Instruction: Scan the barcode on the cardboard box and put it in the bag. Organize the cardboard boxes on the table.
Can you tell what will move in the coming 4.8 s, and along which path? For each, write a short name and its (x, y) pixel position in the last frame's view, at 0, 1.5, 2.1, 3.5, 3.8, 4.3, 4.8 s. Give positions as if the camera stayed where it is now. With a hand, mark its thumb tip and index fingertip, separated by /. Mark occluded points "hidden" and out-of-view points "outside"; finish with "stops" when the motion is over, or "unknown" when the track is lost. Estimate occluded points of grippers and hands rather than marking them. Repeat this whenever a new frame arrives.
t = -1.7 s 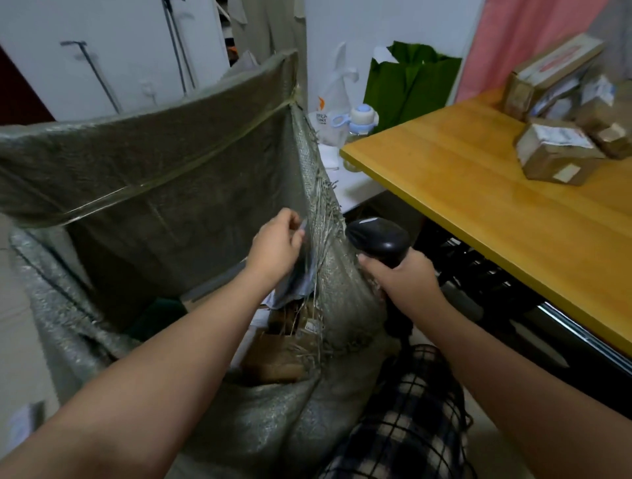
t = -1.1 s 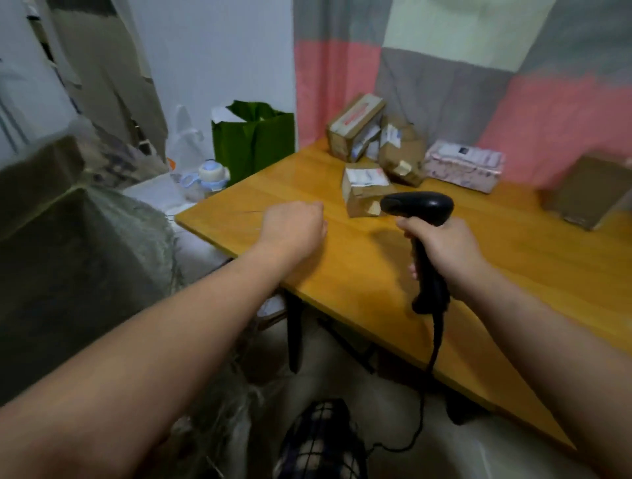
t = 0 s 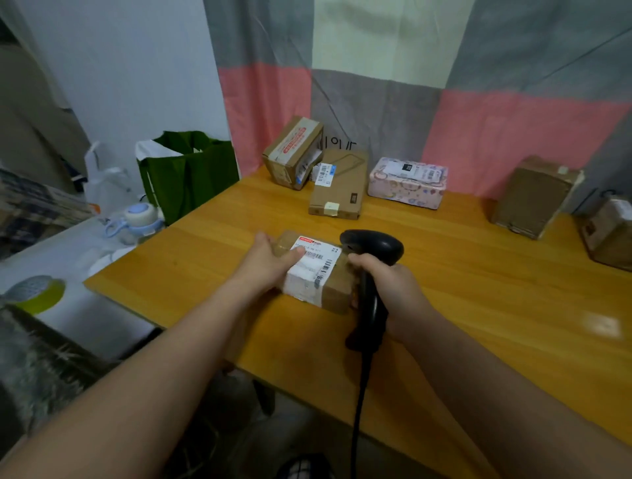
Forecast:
black barcode scanner: (372, 277) (128, 475) (44, 460) (478, 315) (490, 297) (502, 320) (509, 326)
small brown box with red-and-white label: (316, 272) (4, 449) outside outside hidden hidden hidden
left hand: (305, 247)/(277, 242) (3, 476)/outside outside (366, 290)/(360, 264) (388, 261)/(381, 240) (372, 228)/(365, 218) (299, 148)/(279, 125)
right hand: (345, 257)/(343, 265) outside outside (451, 286)/(454, 296) (474, 259)/(483, 275) (479, 245)/(510, 229) (348, 159)/(367, 147)

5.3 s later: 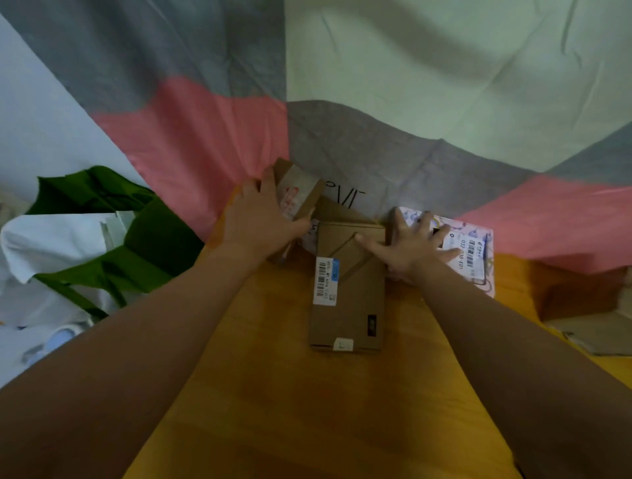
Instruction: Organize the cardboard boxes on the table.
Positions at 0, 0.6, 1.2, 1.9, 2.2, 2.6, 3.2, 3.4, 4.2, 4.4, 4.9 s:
flat box with phone drawing: (348, 286) (336, 352) outside outside stops
box with red-printed tape and blue stickers: (291, 205) (285, 255) (282, 437) (281, 452) stops
pink patterned box: (446, 252) (440, 291) (473, 451) outside outside stops
taped box with blue-and-white label: (341, 211) (341, 268) (351, 465) outside outside stops
upright box with green tape: (592, 316) (592, 316) (592, 316) (592, 316) (592, 316) (592, 316) (631, 321) (630, 338) outside outside outside
left hand: (314, 215)/(267, 161) (305, 283)/(275, 211) outside/(253, 474) outside outside/(493, 471) outside outside outside outside outside outside
right hand: (357, 237)/(396, 205) (352, 317)/(377, 261) outside/(388, 442) outside outside outside outside outside outside outside outside

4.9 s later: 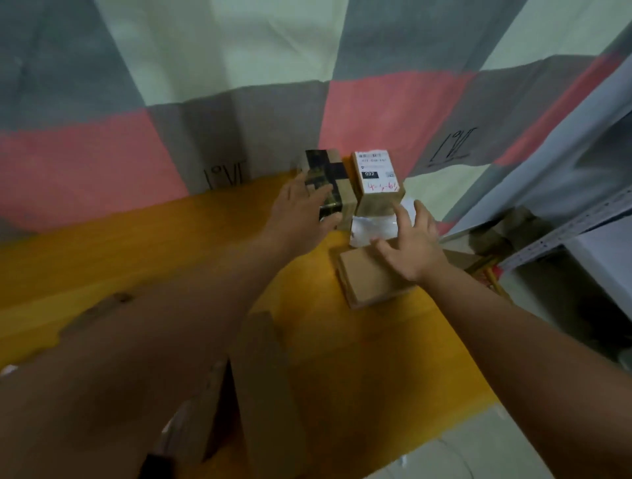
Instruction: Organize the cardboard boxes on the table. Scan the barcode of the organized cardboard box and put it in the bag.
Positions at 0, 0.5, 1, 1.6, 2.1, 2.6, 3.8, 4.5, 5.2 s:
black barcode scanner: (156, 468) (156, 468) (156, 468) (156, 468) (156, 468) (156, 468) outside outside outside
box with black tape: (328, 183) (320, 196) (251, 257) (236, 281) stops
box labelled 032 with red handwriting: (376, 181) (368, 179) (302, 241) (300, 264) (151, 312) outside outside outside hidden
white plastic mailer: (375, 227) (375, 227) (314, 293) (317, 293) (317, 293) (317, 293) hidden hidden hidden
left hand: (340, 211)/(330, 178) (346, 190)/(335, 160) (277, 262)/(267, 223) (283, 248)/(287, 221) (81, 315)/(70, 267) outside outside outside outside
right hand: (373, 234)/(395, 198) (371, 187)/(373, 200) (301, 258)/(310, 258) (306, 273)/(320, 226) (154, 308)/(198, 231) outside outside outside outside

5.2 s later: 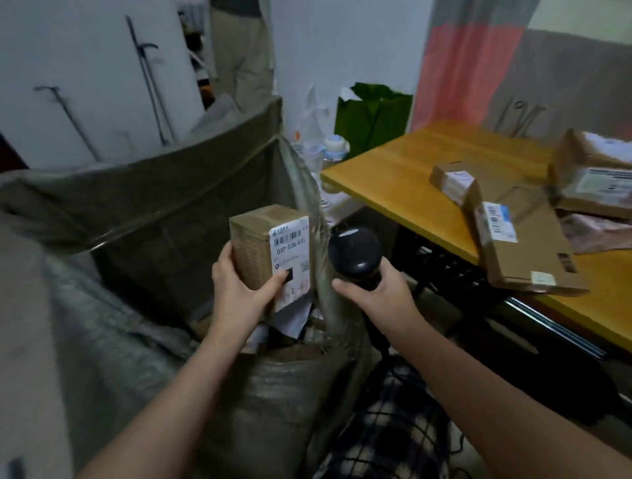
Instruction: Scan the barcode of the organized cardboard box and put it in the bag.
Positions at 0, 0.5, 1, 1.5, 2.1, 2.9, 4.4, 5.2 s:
black barcode scanner: (358, 267) (320, 283) (522, 294) (610, 283) (616, 273) (569, 312) (311, 286) (452, 259)
flat box with phone drawing: (523, 235) (523, 235) (523, 235) (508, 231) (486, 230) (469, 202) (222, 264) (228, 283)
box labelled 032 with red handwriting: (272, 255) (244, 320) stops
left hand: (288, 275)/(237, 241) (273, 307)/(252, 281) (453, 279)/(438, 236) (506, 210)/(471, 204) (459, 215)/(440, 207) (435, 215)/(415, 207) (196, 311)/(175, 287) (386, 243)/(379, 221)
right hand: (330, 281)/(346, 253) (303, 293)/(312, 284) (488, 294)/(503, 274) (572, 269)/(599, 263) (579, 289)/(597, 256) (533, 297)/(551, 310) (293, 301)/(309, 292) (427, 255)/(438, 258)

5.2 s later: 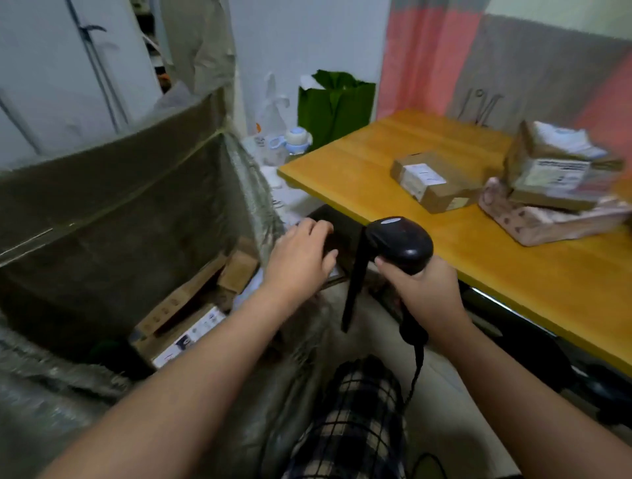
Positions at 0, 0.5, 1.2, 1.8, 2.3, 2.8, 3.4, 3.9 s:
black barcode scanner: (402, 262) (506, 232) (492, 261) (498, 262) (494, 247) (475, 285) (457, 281) (297, 305)
box with red-printed tape and blue stickers: (434, 182) (441, 171) (381, 213) (419, 210) (402, 193) (404, 199) (386, 192) (177, 263)
left hand: (336, 246)/(329, 223) (457, 192)/(445, 174) (396, 253)/(403, 227) (399, 200)/(373, 180) (375, 221)/(362, 215) (380, 226)/(363, 216) (361, 229)/(345, 221) (164, 318)/(139, 305)
right hand: (376, 258)/(388, 261) (475, 220)/(481, 224) (468, 246)/(473, 244) (467, 250)/(475, 234) (462, 243)/(474, 234) (446, 274)/(454, 273) (427, 275)/(436, 268) (274, 325)/(284, 309)

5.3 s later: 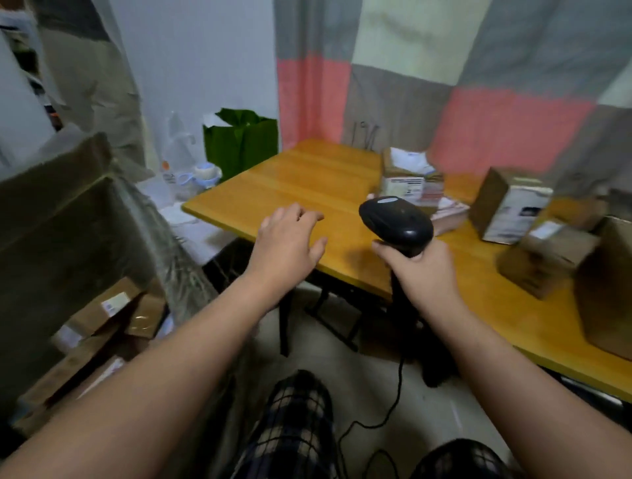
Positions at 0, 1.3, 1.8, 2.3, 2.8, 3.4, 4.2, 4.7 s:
black barcode scanner: (400, 242) (463, 238) (443, 236) (470, 244) (477, 240) (474, 243) (293, 286) (234, 338)
taped box with blue-and-white label: (411, 178) (403, 195) (385, 254) (390, 236) (381, 214) (367, 217) (223, 251) (98, 361)
left hand: (326, 231)/(320, 208) (404, 206)/(379, 191) (386, 243)/(395, 207) (367, 243)/(354, 206) (380, 203)/(353, 165) (372, 211)/(347, 173) (205, 268)/(163, 221) (82, 382)/(32, 343)
right hand: (370, 242)/(381, 234) (440, 216)/(447, 202) (418, 249)/(433, 209) (444, 230)/(449, 220) (446, 223)/(452, 222) (444, 233)/(448, 239) (262, 293)/(273, 300) (204, 367)/(234, 343)

